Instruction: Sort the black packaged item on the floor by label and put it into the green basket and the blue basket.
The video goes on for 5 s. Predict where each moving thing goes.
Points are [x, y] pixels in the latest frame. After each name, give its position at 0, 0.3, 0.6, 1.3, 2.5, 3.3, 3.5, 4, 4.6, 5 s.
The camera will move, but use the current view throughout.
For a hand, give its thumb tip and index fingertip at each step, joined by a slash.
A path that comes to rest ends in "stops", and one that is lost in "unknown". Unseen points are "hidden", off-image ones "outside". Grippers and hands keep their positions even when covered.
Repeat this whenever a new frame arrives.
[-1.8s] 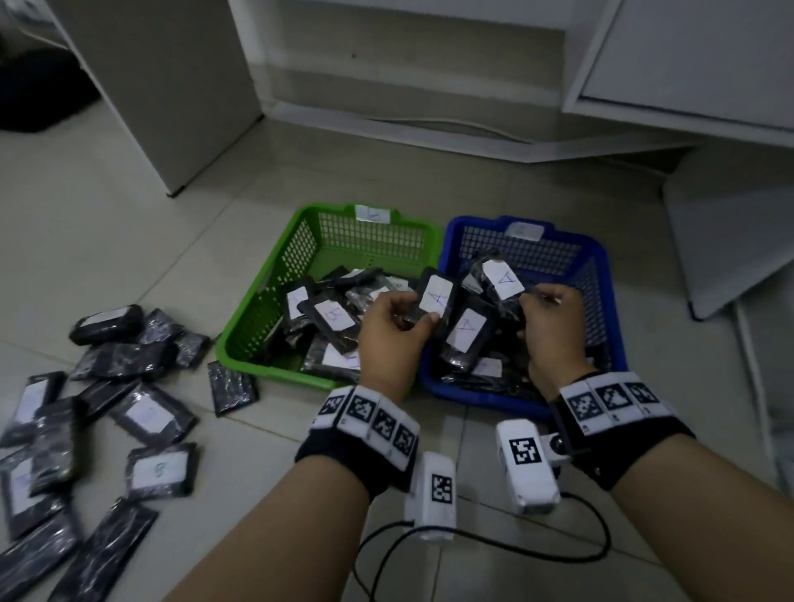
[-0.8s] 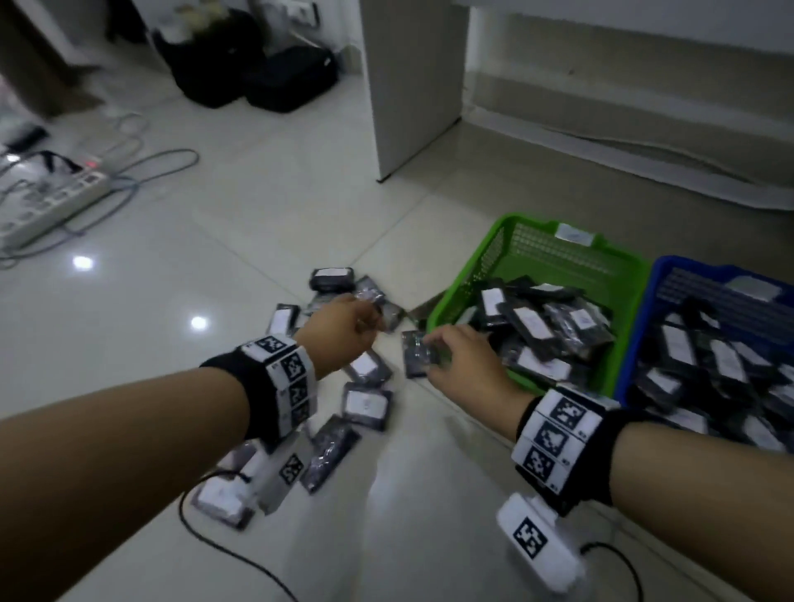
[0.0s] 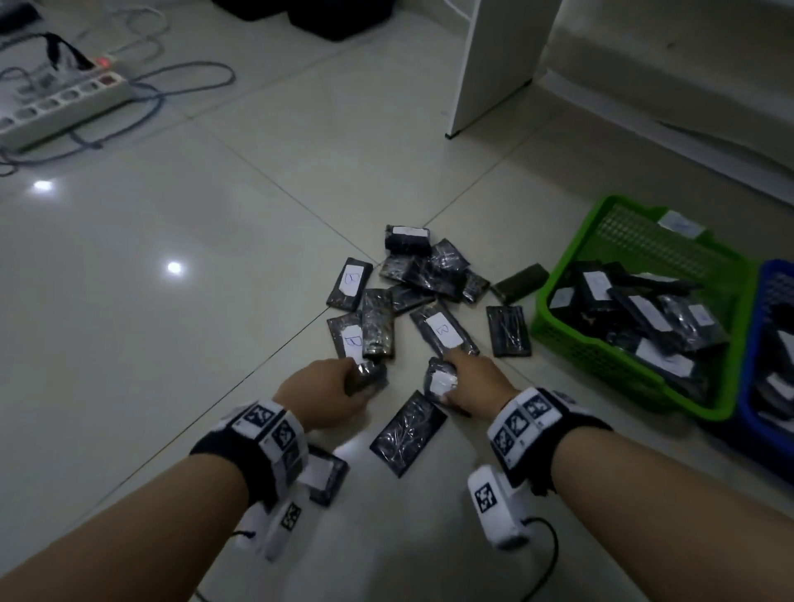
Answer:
long black packet labelled B: [366, 375] [387, 336] [473, 267] [617, 288] [600, 271] [600, 271] [600, 271] [600, 271] [600, 271] hidden
black packet labelled B: [442, 381] [463, 324] [540, 268] [657, 317] [607, 328] stops
black packet labelled B: [444, 331] [444, 331] [444, 331] [444, 331] [448, 358] [455, 281] [494, 266] [600, 276] stops
black packet labelled B: [509, 330] [509, 330] [509, 330] hidden [509, 325] [539, 300] [571, 286] [662, 281] [682, 283] hidden
black packet labelled A: [320, 474] [320, 474] [320, 474] [320, 474] [320, 474] [320, 474] [320, 474] [320, 474] [332, 477] [340, 480]
left hand: [366, 393]/[354, 385] [378, 331]/[383, 331] [462, 282]/[477, 260] [596, 307]/[586, 282] [456, 383]/[453, 360] [457, 297]/[442, 280] [493, 284]/[481, 262] [606, 295]/[603, 274] [459, 329]/[476, 326] [353, 438]/[346, 400]
right hand: [442, 395]/[444, 361] [461, 328]/[458, 307] [564, 286]/[535, 257] [680, 325]/[672, 303] [513, 380]/[495, 348] [548, 305]/[552, 281] [585, 289]/[583, 265] [674, 287]/[685, 270] [552, 335]/[541, 328] [440, 439]/[399, 411]

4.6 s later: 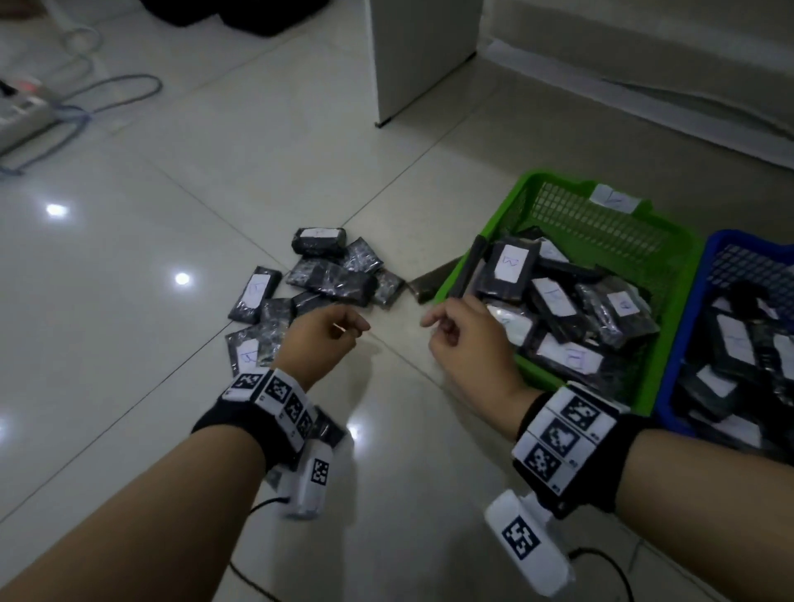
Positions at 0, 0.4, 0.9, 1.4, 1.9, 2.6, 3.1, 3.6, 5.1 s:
shiny black packet labelled A: [326, 428] [312, 455] [326, 377] [433, 292] [736, 327] [791, 346] outside stops
black packet labelled A: [189, 507] [202, 515] [236, 434] [388, 318] [727, 343] outside [786, 317] hidden hidden
black packet labelled B: [344, 284] [344, 284] [344, 284] [344, 284] [344, 284] [344, 284] [344, 284] [344, 284] [476, 219]
small black packet labelled B: [387, 288] [387, 288] [387, 288] [387, 288] [387, 288] [387, 288] [387, 288] [387, 288] [530, 240]
left hand: [346, 338]/[361, 335] [228, 466]/[227, 424] [242, 434]/[218, 406] [372, 312]/[387, 289] [683, 318]/[663, 301] [738, 320]/[744, 313] [547, 318]/[563, 311] [359, 212]/[374, 197] [462, 223]/[470, 202]
right hand: [435, 340]/[420, 334] [325, 461]/[280, 434] [318, 381]/[311, 377] [456, 299]/[441, 283] [779, 338]/[782, 324] outside [638, 354]/[640, 319] [475, 269]/[471, 222] [531, 247]/[529, 241]

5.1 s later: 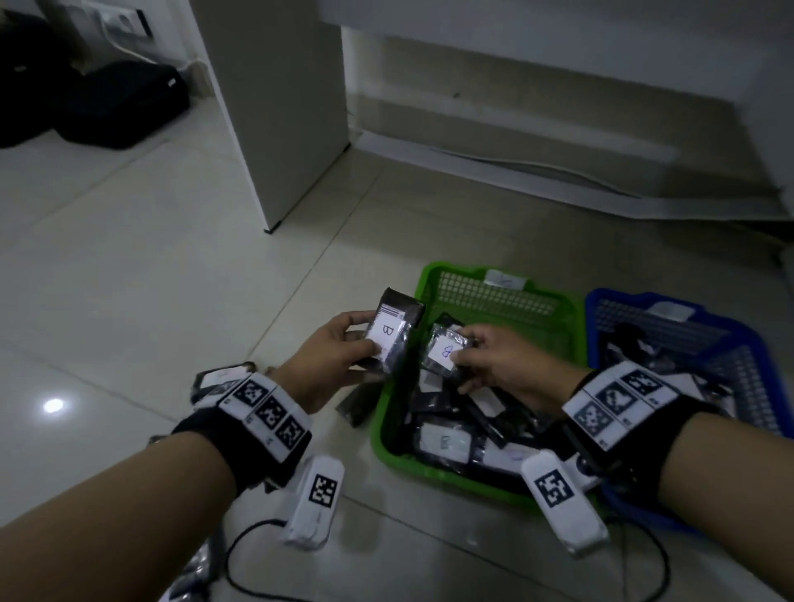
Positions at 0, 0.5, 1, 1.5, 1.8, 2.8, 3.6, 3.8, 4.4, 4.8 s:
black packet labelled B: [390, 330] [491, 326] [486, 329] [486, 329] [486, 329] [486, 329] hidden hidden hidden hidden
small black packet labelled B: [447, 349] [556, 367] hidden hidden hidden hidden hidden hidden hidden hidden
long olive-black packet labelled B: [360, 402] [360, 402] [360, 402] [368, 391] [370, 384] [261, 334] [413, 299] [442, 303] [438, 312] [438, 312]
small black packet labelled B: [278, 390] [278, 390] [278, 390] [278, 390] [278, 390] [286, 392] [468, 304] [487, 328] [486, 317] [486, 317]
left hand: [379, 353]/[381, 325] [491, 345]/[488, 323] [404, 347]/[420, 343] [357, 428]/[362, 388] [355, 413]/[356, 384] [230, 355]/[227, 348] [386, 313]/[374, 315] [425, 329]/[412, 326] [326, 363]/[341, 360] [219, 406]/[218, 370]
right hand: [450, 361]/[446, 350] [568, 373]/[574, 363] [504, 376]/[494, 359] [374, 433]/[373, 375] [377, 431]/[373, 374] [296, 410]/[278, 388] [476, 315]/[470, 314] [493, 345]/[488, 339] [392, 395]/[394, 358] [268, 457]/[247, 430]

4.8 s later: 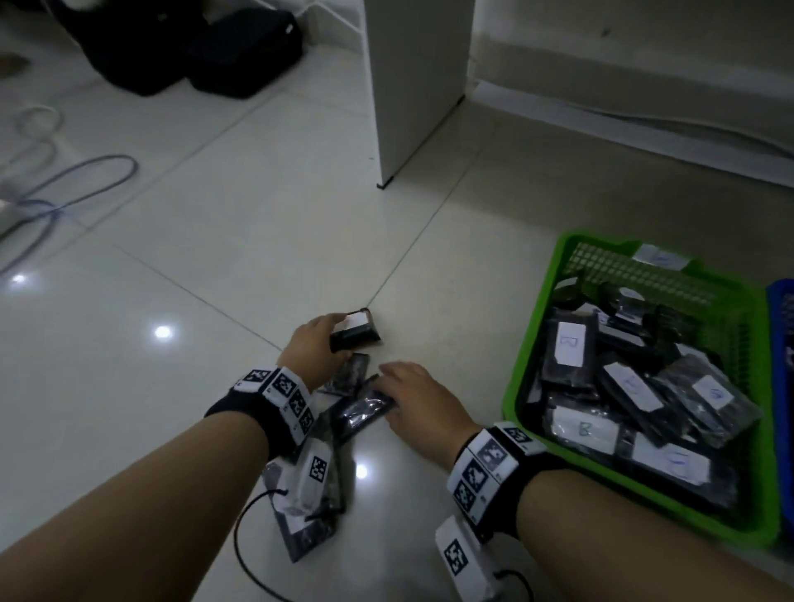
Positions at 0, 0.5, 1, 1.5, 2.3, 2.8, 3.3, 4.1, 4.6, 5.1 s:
thick black packet labelled B: [354, 329] [362, 339] [440, 289] [600, 298] stops
long black packet labelled B: [362, 411] [366, 415] [493, 293] [642, 306] [650, 306] stops
small shiny black packet labelled B: [349, 374] [349, 374] [349, 374] [349, 374] [349, 374] [386, 383] [491, 300] [678, 356] [666, 358] [656, 359]
long black packet labelled A: hidden hidden hidden hidden hidden [286, 390] [435, 344] [621, 326] outside outside
left hand: [343, 355]/[341, 320] [360, 362]/[345, 326] [443, 322]/[425, 276] [597, 313]/[568, 271] [348, 380]/[359, 372] [314, 461]/[330, 417] [417, 348]/[408, 332] [592, 323]/[596, 294] outside [791, 393]/outside
right hand: [392, 411]/[371, 382] [401, 400]/[397, 397] [517, 308]/[504, 308] [669, 326]/[650, 325] [428, 394]/[407, 383] [383, 392]/[378, 386] [498, 304]/[485, 294] [678, 356]/[678, 351] outside outside

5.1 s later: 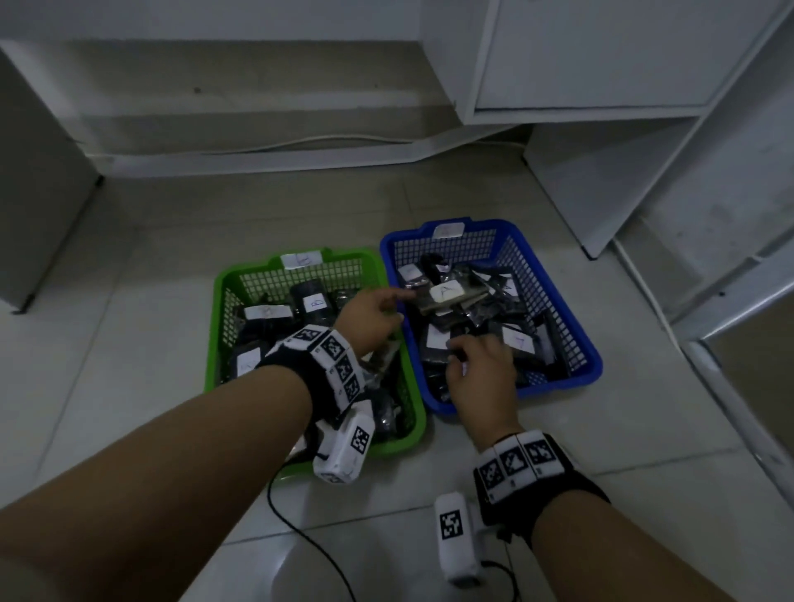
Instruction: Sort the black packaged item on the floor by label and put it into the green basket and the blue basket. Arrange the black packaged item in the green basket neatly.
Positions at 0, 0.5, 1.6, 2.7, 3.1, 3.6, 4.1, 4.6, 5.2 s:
long shiny black packet labelled B: hidden hidden outside [304, 334] [303, 328] [297, 324] [307, 318] [303, 299] [316, 291]
flat black packet labelled B: hidden hidden outside [278, 338] [278, 338] [281, 334] [282, 337] [271, 337] [278, 345]
left hand: [390, 319]/[409, 301] [108, 495]/[129, 482] outside [231, 383]/[227, 339] [222, 374]/[225, 330] [254, 347]/[263, 313] [263, 327]/[264, 309] [271, 340]/[244, 304] [279, 331]/[264, 327]
right hand: [451, 361]/[446, 348] [211, 443]/[208, 421] outside/[39, 598] [308, 341]/[309, 328] [332, 347]/[324, 331] [326, 371]/[319, 330] [300, 338]/[312, 321] [301, 307]/[320, 288] [310, 308]/[329, 303]

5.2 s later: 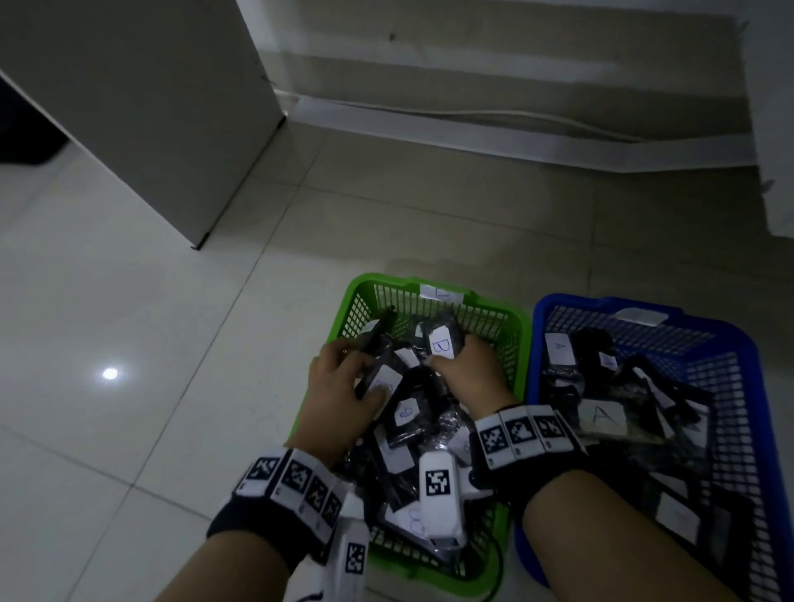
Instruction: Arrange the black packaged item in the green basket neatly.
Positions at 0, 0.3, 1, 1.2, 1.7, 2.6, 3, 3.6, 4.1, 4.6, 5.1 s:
black packet labelled B: hidden [417, 335] [417, 335] [421, 340] [431, 344] [392, 336] [390, 339] stops
long shiny black packet labelled B: [442, 340] [460, 351] [472, 348] [495, 340] [463, 355] [448, 346] [449, 362] [440, 363] [440, 363] [437, 367] [448, 348]
flat black packet labelled B: [385, 382] [399, 393] [398, 368] hidden hidden hidden hidden hidden hidden hidden hidden
left hand: [388, 390]/[376, 372] [399, 399]/[385, 376] [384, 368]/[388, 358] [423, 366]/[415, 339] [431, 364]/[430, 325] [399, 348]/[396, 325] stops
right hand: [429, 358]/[452, 353] [447, 366]/[463, 356] [463, 361]/[478, 353] [487, 354]/[494, 359] [456, 366]/[473, 364] [460, 368]/[452, 357] [469, 351]/[466, 341] [460, 366]/[455, 361] [471, 375]/[452, 352] [468, 370]/[451, 350] [464, 353]/[451, 339]

